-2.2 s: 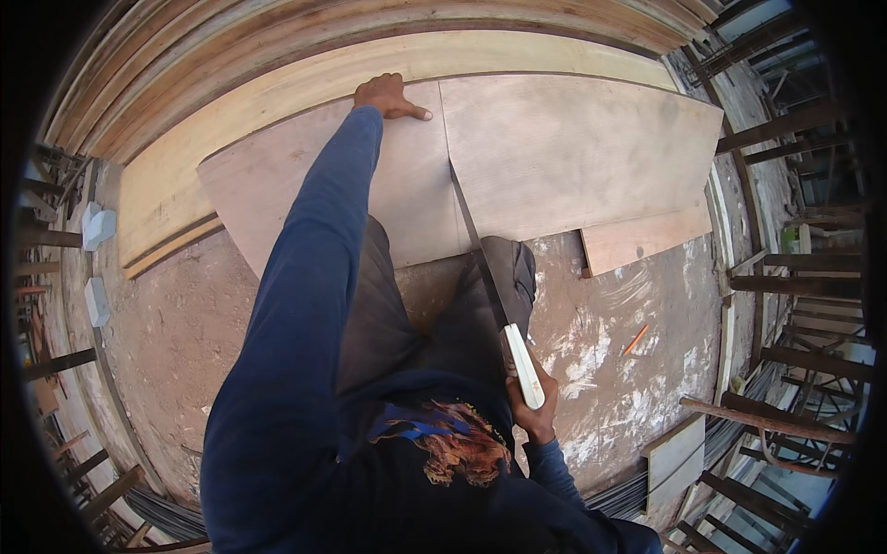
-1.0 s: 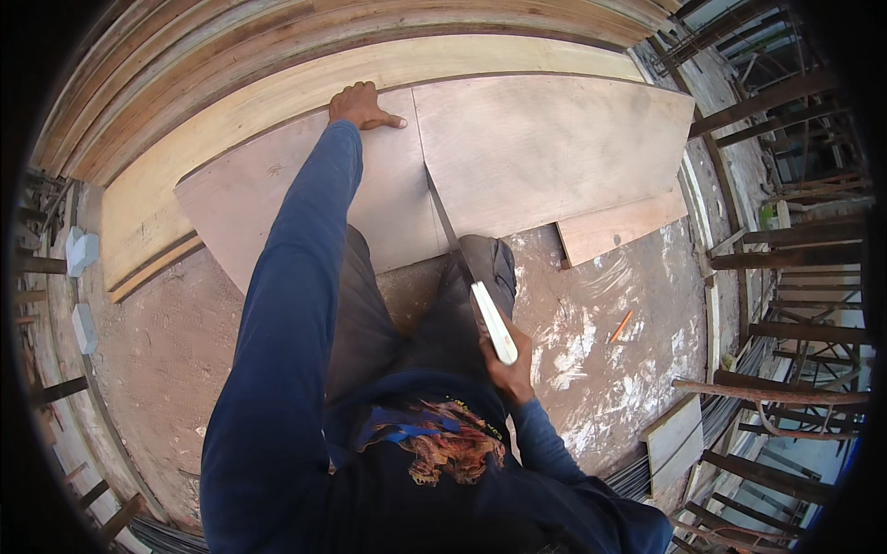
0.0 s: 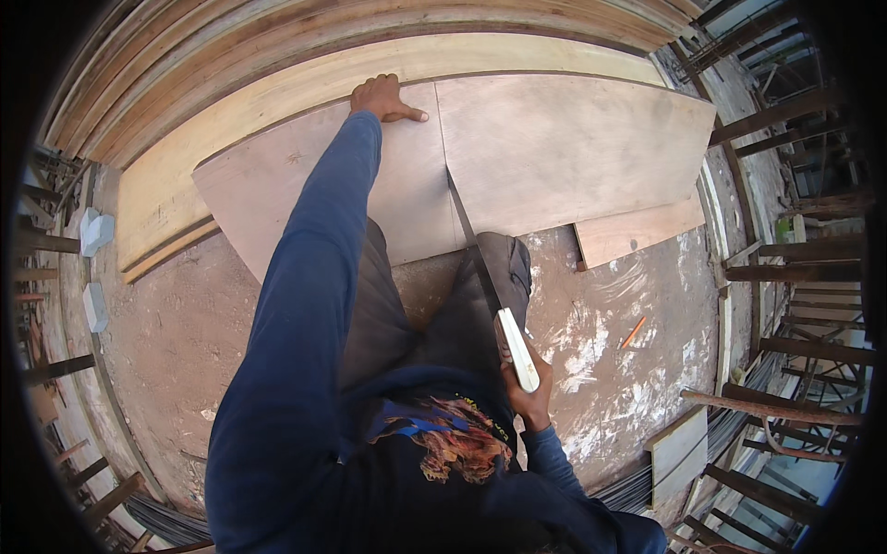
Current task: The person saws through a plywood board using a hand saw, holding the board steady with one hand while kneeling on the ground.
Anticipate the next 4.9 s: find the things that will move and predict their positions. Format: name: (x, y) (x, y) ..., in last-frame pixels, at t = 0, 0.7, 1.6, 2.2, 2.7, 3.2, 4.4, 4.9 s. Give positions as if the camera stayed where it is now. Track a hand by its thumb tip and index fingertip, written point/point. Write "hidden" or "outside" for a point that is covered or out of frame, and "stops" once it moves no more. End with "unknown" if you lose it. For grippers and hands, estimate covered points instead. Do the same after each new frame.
hand saw with blue blade and flag-pattern handle: (486, 278) (469, 198) (504, 301) (569, 264) (615, 302) (583, 335) stops
left hand: (430, 120)/(394, 90) (437, 120)/(400, 86) (426, 115)/(394, 86) (424, 115)/(396, 94) (410, 121)/(390, 93) (300, 222)/(274, 207) (308, 291)/(289, 266) (324, 325)/(310, 317)
right hand: (504, 349)/(511, 318) (474, 250)/(481, 228) (526, 391)/(534, 359) (580, 404)/(590, 385) (589, 394)/(593, 392) (516, 394)/(552, 370) (536, 383)/(562, 369) (525, 371)/(543, 356)

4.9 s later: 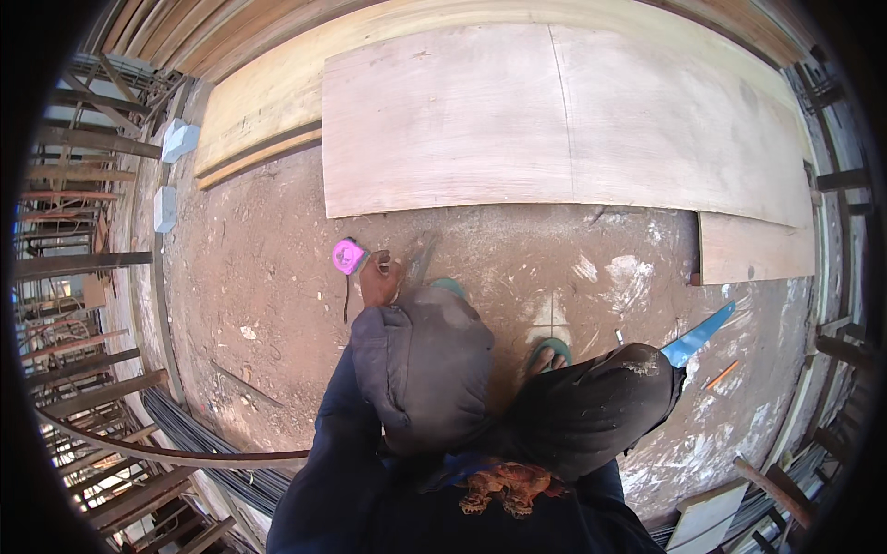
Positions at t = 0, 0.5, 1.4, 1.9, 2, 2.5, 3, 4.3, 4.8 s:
long framed plywood panel: (603, 118) (603, 118) (603, 118) (586, 128) (581, 126) (589, 123) (613, 123) (655, 154) (605, 105)
short dark wood block: (419, 259) (474, 238) (571, 231) (573, 225) (569, 227) (569, 239) (569, 260) hidden (557, 240)
left hand: (399, 263)/(386, 251) (464, 257)/(452, 236) (498, 120)/(503, 102) (506, 44)/(480, 16) (496, 40)/(466, 18) (486, 45)/(451, 20) (469, 55)/(424, 13) (444, 200)/(404, 131) (353, 193)/(297, 133)
right hand: (602, 380)/(627, 369) (604, 351)/(621, 335) (542, 269)/(569, 239) (540, 262)/(565, 243) (538, 261)/(563, 242) (536, 261)/(564, 241) (549, 281)/(587, 265) (682, 219)/(653, 231) (657, 167)/(630, 187)

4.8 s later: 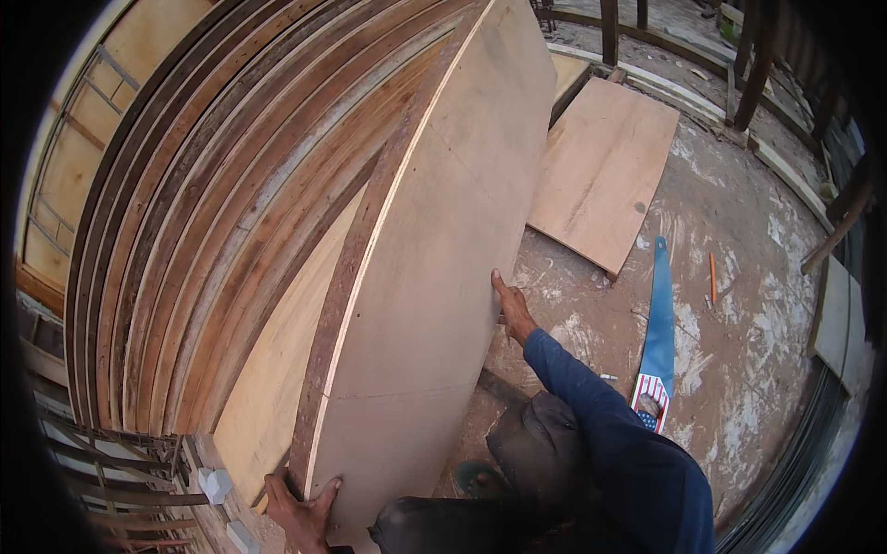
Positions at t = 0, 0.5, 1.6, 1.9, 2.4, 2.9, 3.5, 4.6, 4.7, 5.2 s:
long framed plywood panel: (430, 284) (438, 281) (441, 249) (453, 234) (431, 271) (430, 317) (441, 305) (493, 298) (506, 297) (482, 287)
small reddish plywood board: (603, 169) (603, 169) (683, 196) (716, 287) (739, 372) (755, 350) stops
left hand: (342, 484)/(290, 474) (326, 462)/(286, 454) (320, 451)/(282, 447) (323, 452)/(283, 448) (298, 455)/(268, 444) (340, 461)/(293, 444) (374, 480)/(323, 469) (388, 405)/(349, 368) (394, 402)/(360, 357) (361, 371)/(345, 313)
right hand: (497, 274)/(510, 292) (543, 265)/(546, 283) (743, 277)/(734, 284) (776, 396)/(765, 398) (717, 499)/(712, 507) (621, 277)/(644, 237) (467, 258)/(422, 223) (631, 321)/(642, 310) (641, 390)/(650, 379) (641, 420)/(651, 395)

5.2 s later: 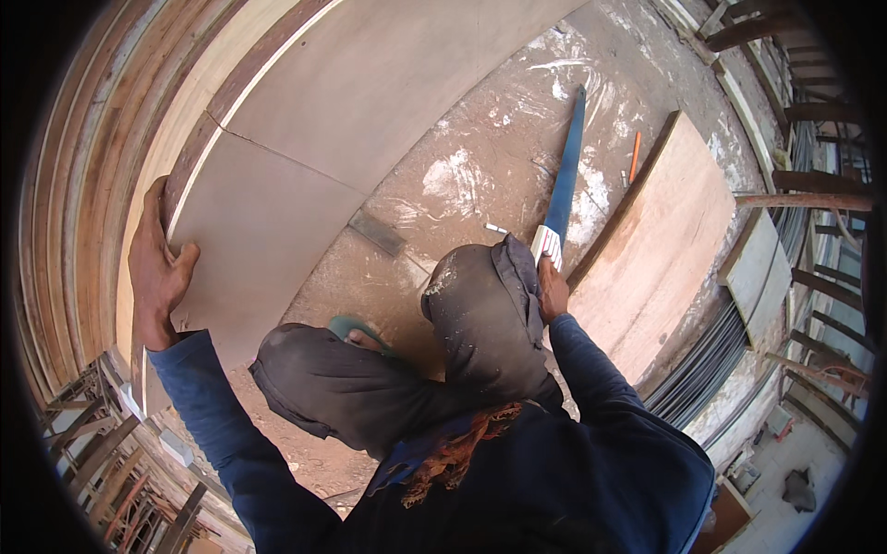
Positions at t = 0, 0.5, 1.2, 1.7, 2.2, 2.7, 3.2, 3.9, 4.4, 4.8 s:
hand saw with blue blade and flag-pattern handle: (560, 205) (613, 192) (662, 244) (650, 221) (629, 218) (614, 220) (645, 210) (521, 142) (320, 213) (323, 199)
long framed plywood panel: (333, 111) (333, 84) (304, 118) (376, 96) (349, 111) (351, 106) (351, 83) (357, 74) (360, 66) (337, 75)
left hand: (191, 240)/(167, 173) (228, 219)/(185, 178) (244, 221)/(198, 181) (227, 202)/(187, 163) (217, 198)/(176, 160) (213, 197)/(176, 166) (221, 181)/(180, 154) (229, 150)/(182, 145) (228, 153)/(183, 146) (231, 149)/(186, 137)
right hand: (530, 282)/(543, 256) (634, 267)/(642, 264) (685, 311)/(696, 288) (662, 287)/(664, 284) (661, 291)/(667, 300) (612, 311)/(623, 295) (625, 273)/(642, 255) (543, 300)/(559, 260) (430, 325)/(416, 256) (437, 312)/(429, 248)

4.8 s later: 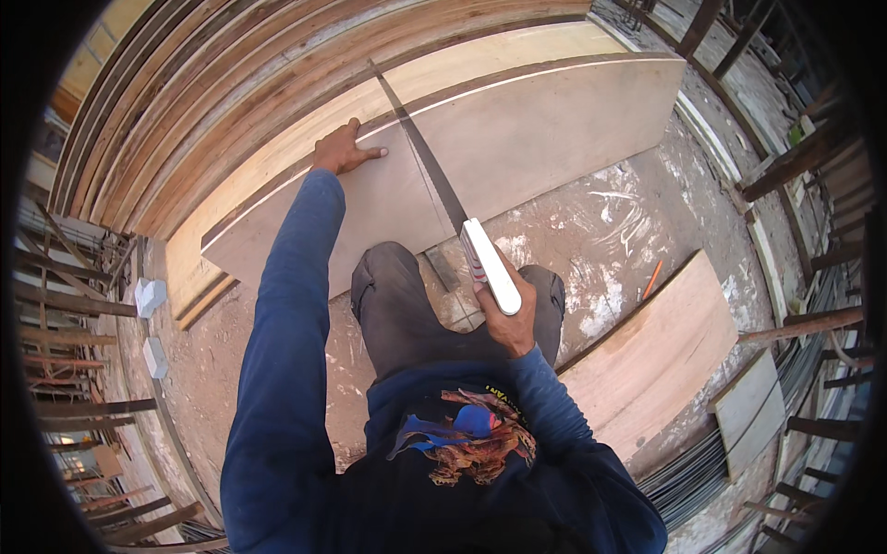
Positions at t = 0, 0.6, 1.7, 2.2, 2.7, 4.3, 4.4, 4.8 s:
hand saw with blue blade and flag-pattern handle: (446, 197) (468, 244) (487, 284) (489, 283) (481, 270) (478, 272) (465, 256) (482, 284)
long framed plywood panel: (468, 145) (458, 163) (451, 154) (455, 161) stops
left hand: (389, 152)/(359, 128) (393, 152)/(368, 124) (387, 154)/(358, 128) (390, 154)/(360, 123) (392, 158)/(362, 128) (417, 136)/(374, 127) stops
right hand: (480, 283)/(492, 241) (502, 314)/(508, 280) (518, 348)/(520, 316) (520, 346)/(519, 313) (512, 337)/(511, 305) (502, 331)/(502, 299) (495, 317)/(494, 287) (517, 357)/(516, 318)

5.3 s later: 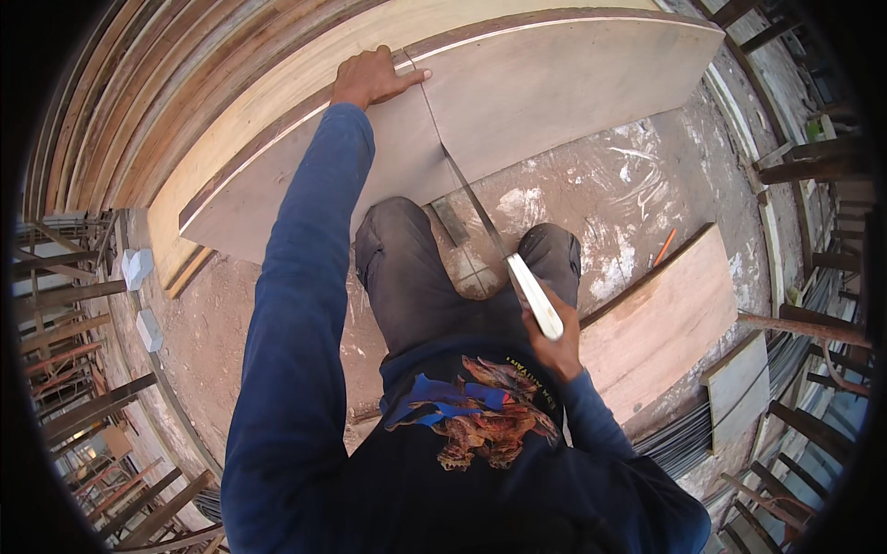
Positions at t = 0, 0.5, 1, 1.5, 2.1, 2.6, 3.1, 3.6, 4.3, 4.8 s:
hand saw with blue blade and flag-pattern handle: (496, 237) (489, 219) (477, 198) (472, 185) (486, 217) (493, 239) (506, 260) (465, 177) (462, 184) (476, 203)
long framed plywood panel: (471, 104) (470, 107) (477, 108) (484, 114) (482, 104) (468, 112) (470, 110) (498, 103) (490, 100) (483, 106)
left hand: (433, 77)/(382, 62) (436, 77)/(387, 61) (441, 75)/(392, 58) (445, 82)/(395, 62) (432, 76)/(383, 59) (425, 79)/(380, 69) (425, 76)/(377, 63) (427, 78)/(391, 52) (431, 72)/(389, 53) (439, 67)/(397, 44)
right hand: (529, 313)/(528, 275) (521, 289)/(521, 256) (504, 260)/(505, 231) (493, 238)/(497, 212) (516, 283)/(517, 248) (524, 313)/(526, 277) (541, 338)/(544, 298) (488, 234)/(488, 200) (469, 233)/(479, 206) (491, 258)/(494, 225)

